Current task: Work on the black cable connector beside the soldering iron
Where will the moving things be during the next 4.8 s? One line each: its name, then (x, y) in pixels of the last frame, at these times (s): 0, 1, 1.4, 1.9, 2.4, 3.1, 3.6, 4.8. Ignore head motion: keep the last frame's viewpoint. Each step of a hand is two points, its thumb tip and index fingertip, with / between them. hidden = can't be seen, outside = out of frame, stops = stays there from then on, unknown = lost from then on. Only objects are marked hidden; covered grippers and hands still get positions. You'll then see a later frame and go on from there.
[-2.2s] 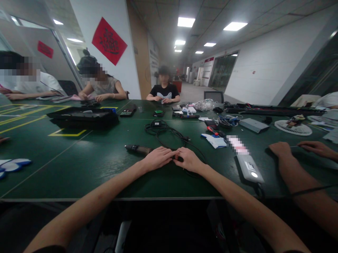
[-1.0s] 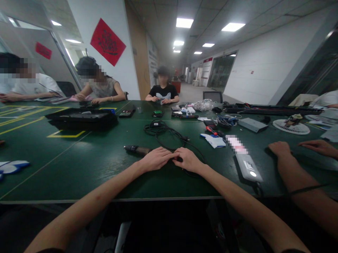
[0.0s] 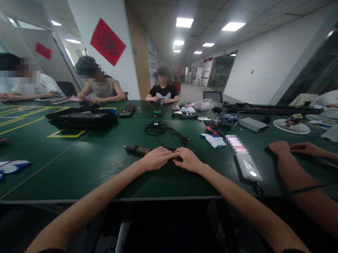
left hand: (169, 161)/(178, 154) (170, 160)/(178, 154) (170, 160)/(178, 154) (170, 160)/(178, 153) (170, 160)/(178, 152) (170, 160)/(178, 153) (170, 159)/(174, 154) (169, 160)/(170, 157)

